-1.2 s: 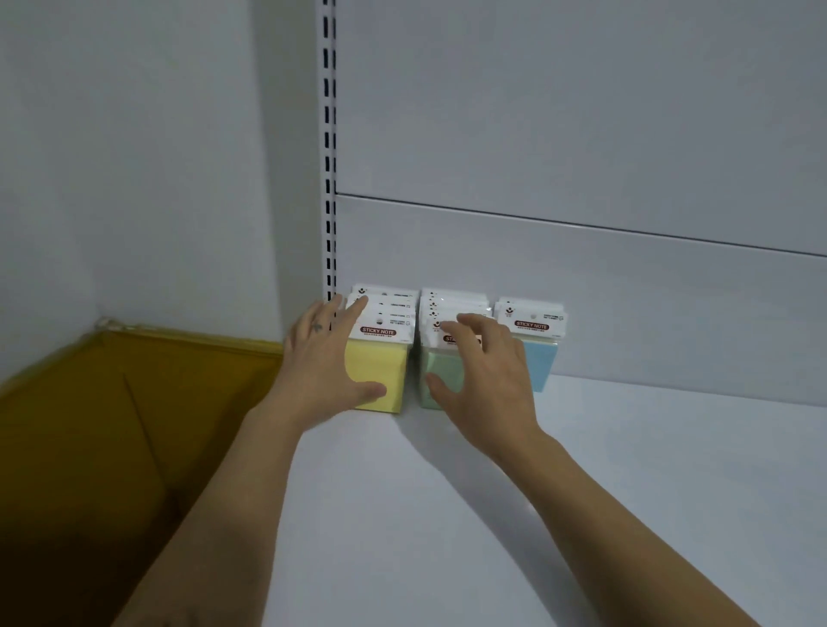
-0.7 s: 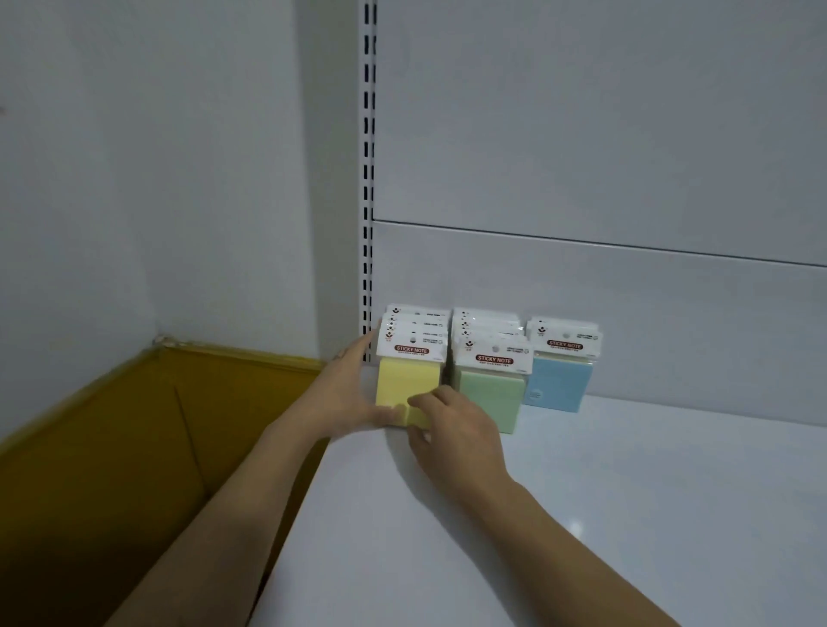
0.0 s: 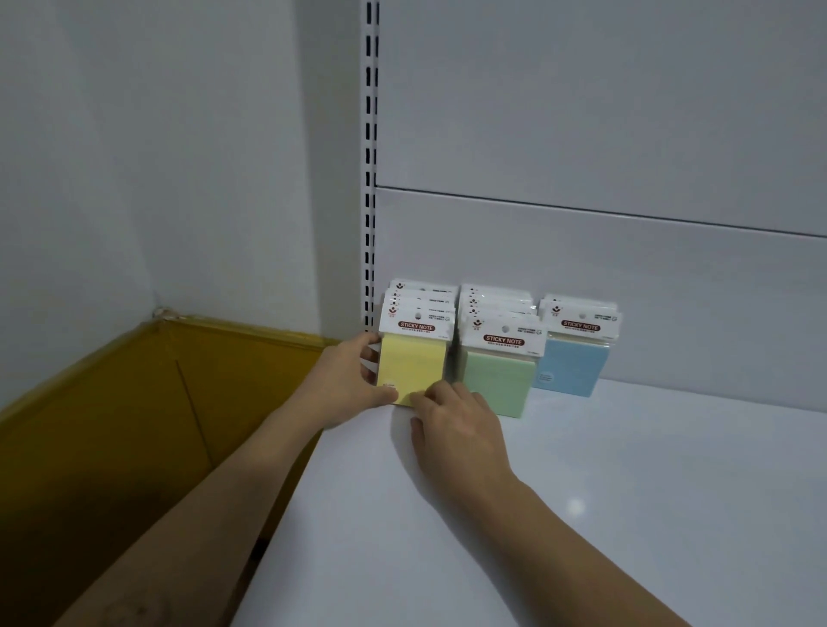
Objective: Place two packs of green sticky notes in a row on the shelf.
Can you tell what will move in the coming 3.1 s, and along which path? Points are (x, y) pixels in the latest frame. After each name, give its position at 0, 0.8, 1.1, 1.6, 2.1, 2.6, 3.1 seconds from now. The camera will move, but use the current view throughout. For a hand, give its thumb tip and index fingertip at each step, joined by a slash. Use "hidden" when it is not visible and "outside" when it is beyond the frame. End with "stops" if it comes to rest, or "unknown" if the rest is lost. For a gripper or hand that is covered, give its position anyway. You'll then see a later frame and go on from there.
row of yellow sticky note packs: (415, 353) (415, 338) (426, 332) stops
left hand: (401, 394)/(388, 336) (403, 376)/(385, 345) (403, 367)/(380, 327) (393, 354)/(379, 331) (403, 367)/(405, 340) (472, 371)/(454, 363) (470, 375)/(463, 368)
right hand: (424, 439)/(417, 425) (399, 434)/(403, 396) (390, 430)/(403, 383) (415, 432)/(426, 388) (489, 388)/(490, 360) (512, 378)/(543, 356) (504, 381)/(534, 361)

